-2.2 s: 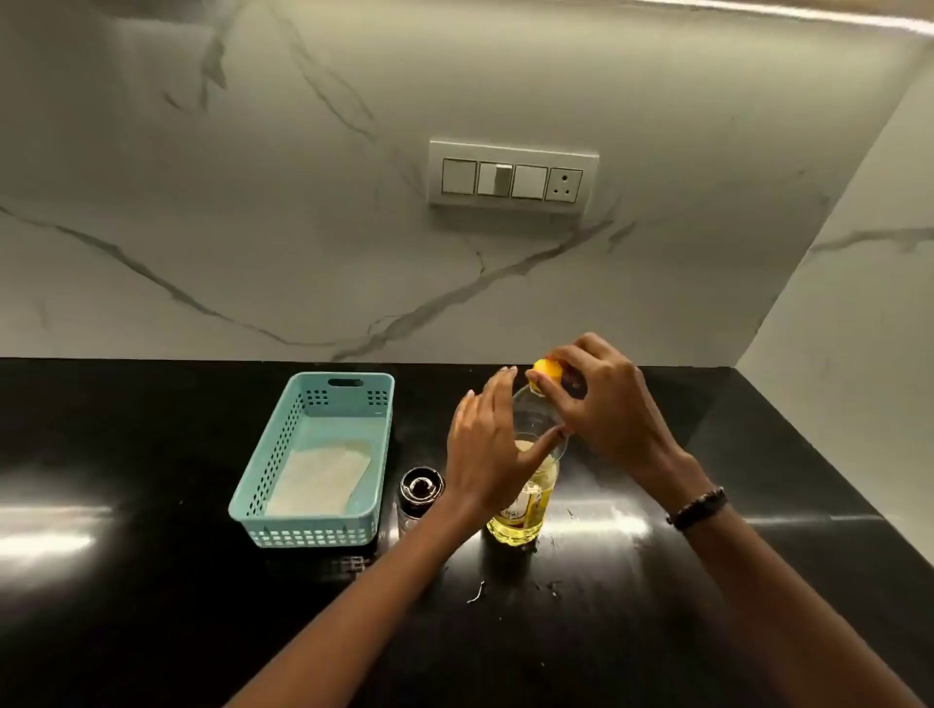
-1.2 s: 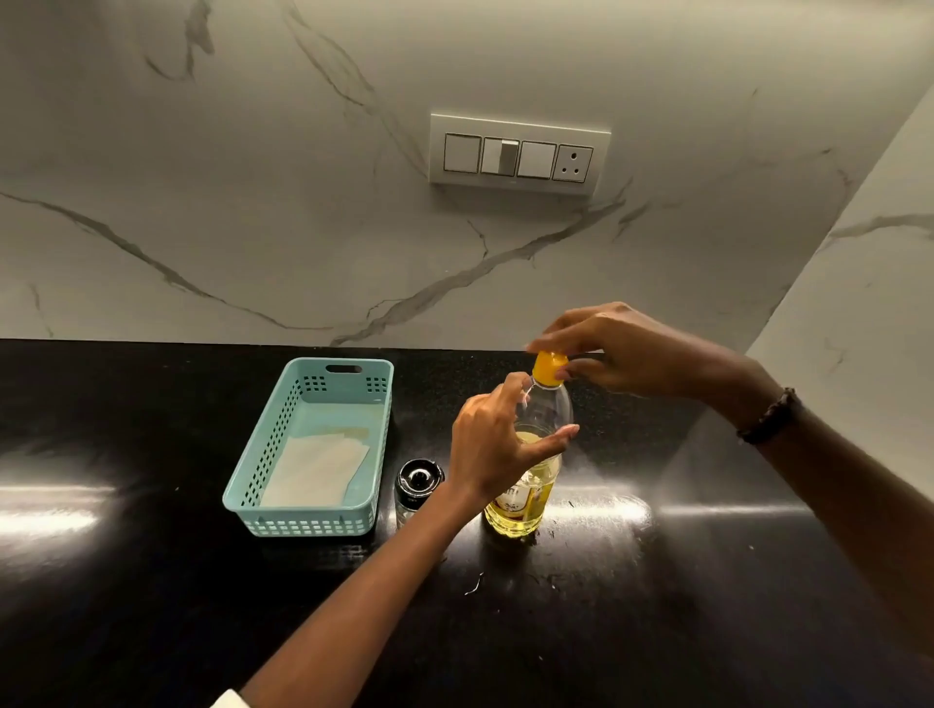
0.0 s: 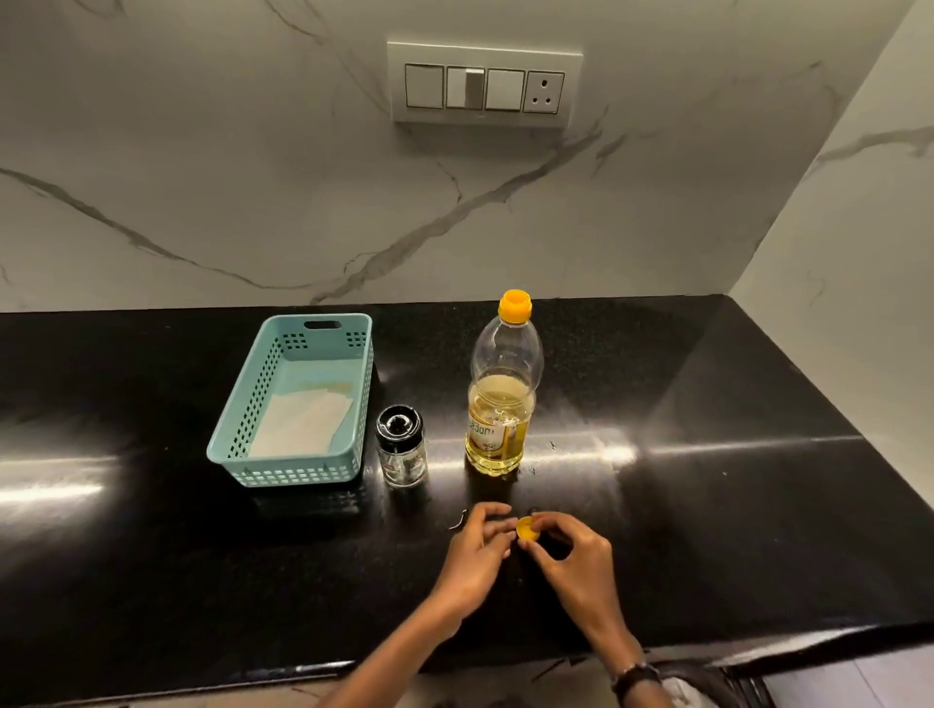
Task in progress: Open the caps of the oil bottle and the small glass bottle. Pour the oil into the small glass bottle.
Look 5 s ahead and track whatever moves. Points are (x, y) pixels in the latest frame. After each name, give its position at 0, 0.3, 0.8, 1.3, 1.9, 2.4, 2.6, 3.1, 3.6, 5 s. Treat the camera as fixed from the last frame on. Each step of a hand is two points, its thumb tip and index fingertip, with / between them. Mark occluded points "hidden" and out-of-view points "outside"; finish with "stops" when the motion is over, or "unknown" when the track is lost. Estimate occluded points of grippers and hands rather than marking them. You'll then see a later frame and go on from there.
black spout lid: (398, 423) (398, 423) (398, 423) (396, 421) (392, 425) (396, 422) (395, 423) (397, 417) (395, 401) (450, 506)
left hand: (507, 535)/(514, 511) (496, 527)/(506, 501) (411, 455)/(359, 393) (410, 448)/(362, 390) (409, 447)/(360, 390) (407, 446)/(359, 388) (407, 445)/(359, 388) (406, 446)/(358, 388) (351, 416)/(367, 426) (426, 501)/(421, 482)
right hand: (522, 546)/(527, 532) (516, 537)/(529, 504) (387, 438)/(394, 382) (385, 440)/(396, 400) (393, 409)/(388, 415) (385, 409)/(389, 399) (383, 428)/(392, 407) (384, 406)/(391, 399) (397, 385)/(390, 376) (476, 531)/(467, 506)

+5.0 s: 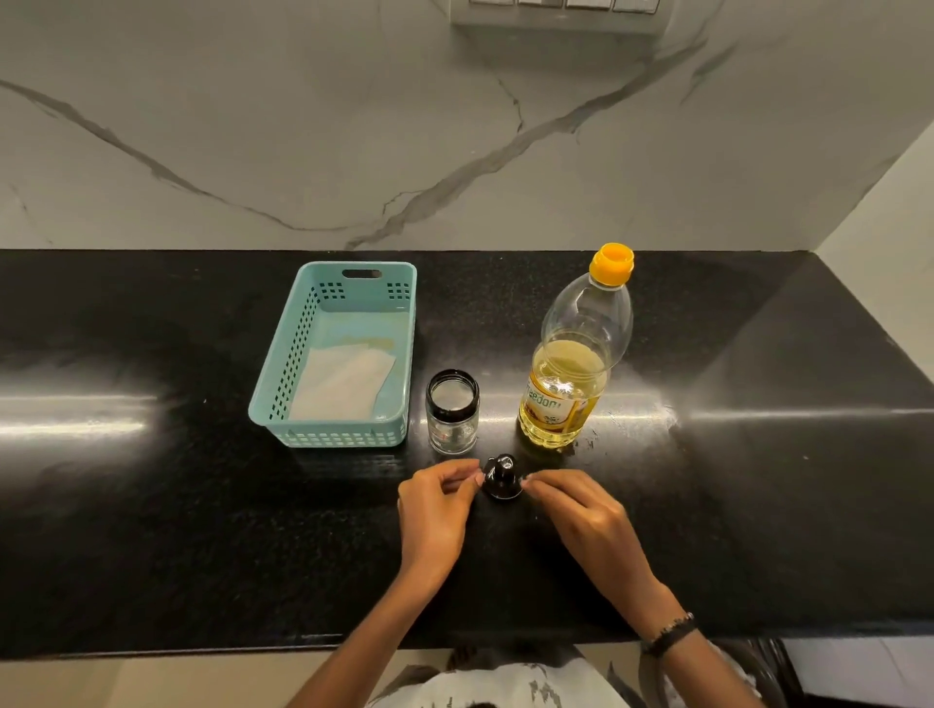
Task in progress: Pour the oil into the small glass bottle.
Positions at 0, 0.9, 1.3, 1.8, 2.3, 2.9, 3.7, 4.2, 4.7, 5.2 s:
clear plastic oil bottle: (574, 358) (581, 342) (574, 331) (562, 358) (582, 369) (601, 366) (605, 357) stops
left hand: (483, 475)/(476, 454) (592, 372)/(547, 300) (497, 386)/(457, 322) (481, 415)/(439, 346) (487, 419)/(456, 365) (494, 420)/(462, 368) stops
right hand: (534, 509)/(526, 482) (531, 357)/(578, 313) (535, 360)/(566, 304) (552, 407)/(559, 328) (563, 416)/(563, 348) (579, 415)/(577, 345) (588, 408)/(577, 336) stops

